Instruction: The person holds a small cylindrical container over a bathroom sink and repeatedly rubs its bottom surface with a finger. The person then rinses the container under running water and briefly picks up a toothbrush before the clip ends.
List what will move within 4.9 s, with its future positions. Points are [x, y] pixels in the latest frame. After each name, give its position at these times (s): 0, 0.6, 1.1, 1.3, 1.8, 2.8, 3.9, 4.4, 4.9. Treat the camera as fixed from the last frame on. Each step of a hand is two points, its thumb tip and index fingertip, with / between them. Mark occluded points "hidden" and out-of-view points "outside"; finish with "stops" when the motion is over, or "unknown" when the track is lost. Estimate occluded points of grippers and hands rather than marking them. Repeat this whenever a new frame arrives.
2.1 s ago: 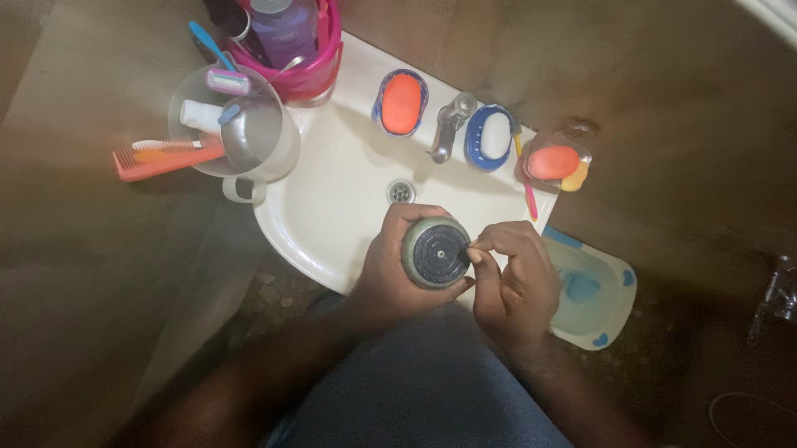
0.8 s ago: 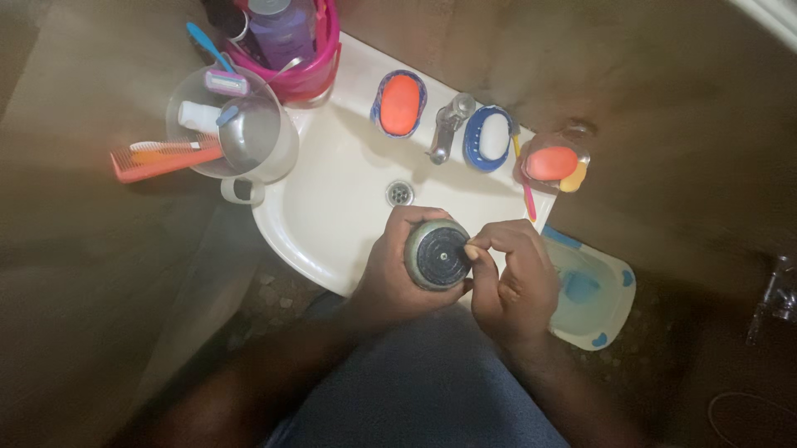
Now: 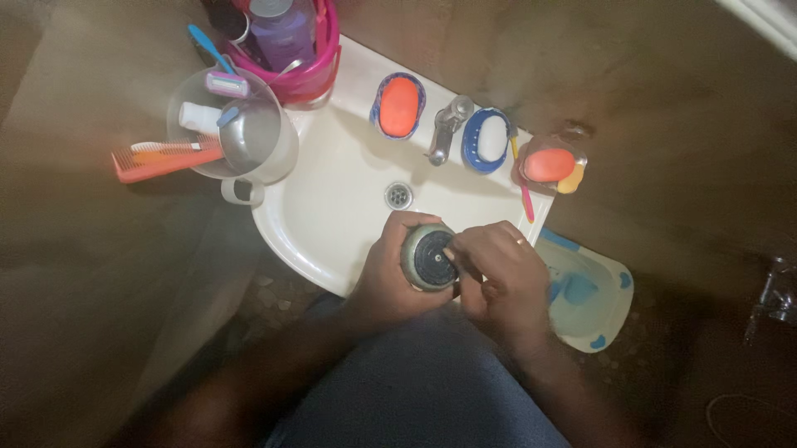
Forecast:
thin metal pin: [464, 245] [464, 245] [459, 241] [455, 241] [456, 242] [458, 243] [463, 236] [479, 234] [493, 232]
right hand: [461, 260]/[460, 249] [472, 243]/[478, 243] [469, 241]/[476, 241] [465, 243]/[471, 240] [454, 247]/[460, 245] [467, 248]/[471, 242] [471, 244]/[479, 237] [456, 253]/[460, 250] [509, 230]/[514, 224]

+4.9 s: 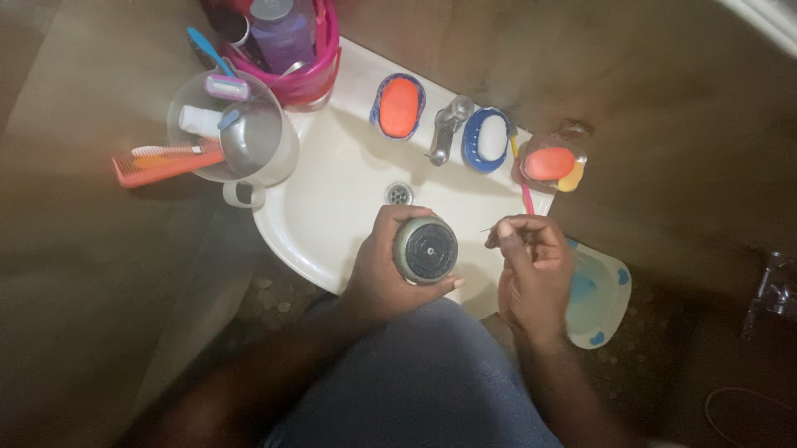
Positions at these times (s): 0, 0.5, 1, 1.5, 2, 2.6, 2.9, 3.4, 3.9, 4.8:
round metal shower head: [425, 250] [429, 255] [423, 257] [419, 258] [386, 240] [363, 242] [362, 243] [371, 242] [365, 239] [400, 253]
small cotton swab: hidden hidden hidden hidden hidden hidden hidden hidden [445, 234] [452, 259]
left hand: [458, 283]/[425, 212] [458, 290]/[429, 218] [448, 287]/[420, 216] [442, 291]/[417, 219] [412, 265]/[383, 210] [387, 260]/[360, 216] [387, 262]/[359, 216] [395, 264]/[374, 219] [390, 263]/[363, 211] [421, 281]/[398, 225]
right hand: [504, 226]/[509, 220] [489, 236]/[478, 223] [447, 237]/[442, 220] [441, 232]/[437, 223] [457, 218]/[453, 207] [491, 186]/[499, 165] [495, 175]/[500, 170] [494, 190]/[501, 185] [452, 235]/[456, 231] [467, 261]/[467, 251]

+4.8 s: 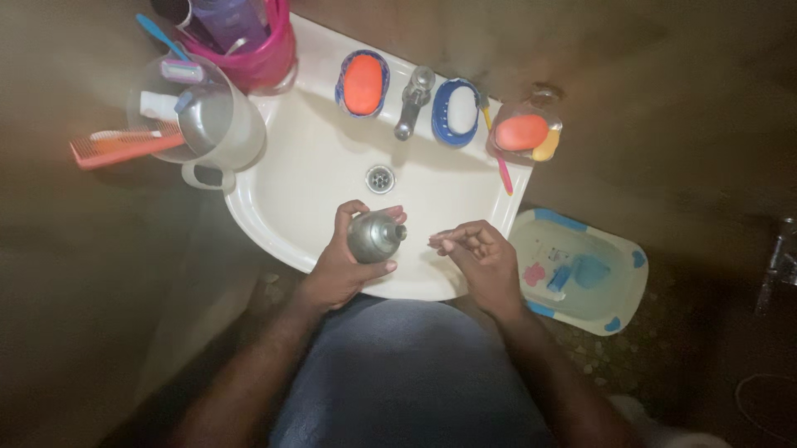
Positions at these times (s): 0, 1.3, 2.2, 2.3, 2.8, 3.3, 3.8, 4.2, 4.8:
round metal shower head: [375, 236] [436, 273] [434, 270] [431, 273] [428, 269] [418, 260] [377, 246] [369, 233] [369, 227]
small cotton swab: [432, 244] [496, 297] [484, 288] [478, 289] [474, 282] [465, 270] [476, 190] [481, 151] [474, 147]
left hand: [396, 264]/[373, 209] [463, 307]/[439, 235] [456, 306]/[439, 235] [455, 310]/[438, 237] [452, 303]/[435, 232] [438, 290]/[423, 230] [399, 267]/[377, 218] [389, 259]/[375, 205] [382, 254]/[379, 207]
right hand: [446, 244]/[448, 235] [487, 277]/[487, 276] [473, 275]/[468, 263] [471, 279]/[463, 270] [463, 268]/[459, 264] [463, 263]/[461, 253] [471, 202]/[473, 196] [470, 167]/[475, 163] [468, 175]/[472, 163]

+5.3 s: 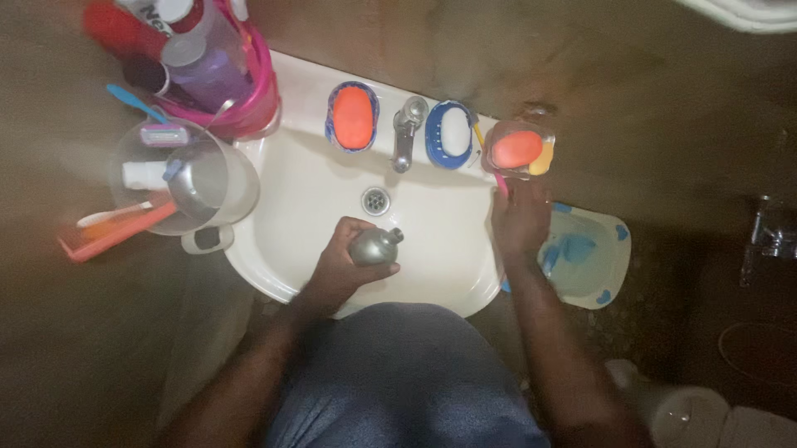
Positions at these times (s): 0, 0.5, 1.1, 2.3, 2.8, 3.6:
round metal shower head: [374, 246] [357, 242] [369, 204] [378, 206] stops
pink and yellow toothbrush: [493, 167] [534, 222] [431, 96] [429, 217] [429, 211] [406, 206]
left hand: [395, 269]/[375, 230] [378, 253]/[359, 227] [391, 214]/[384, 197] [392, 215]/[384, 195] [388, 215]/[380, 200] [393, 219]/[382, 191]
right hand: [497, 195]/[511, 189] [554, 253]/[559, 251] [404, 119]/[431, 101] [444, 224]/[441, 219] [448, 214]/[440, 213] [433, 226]/[423, 209]

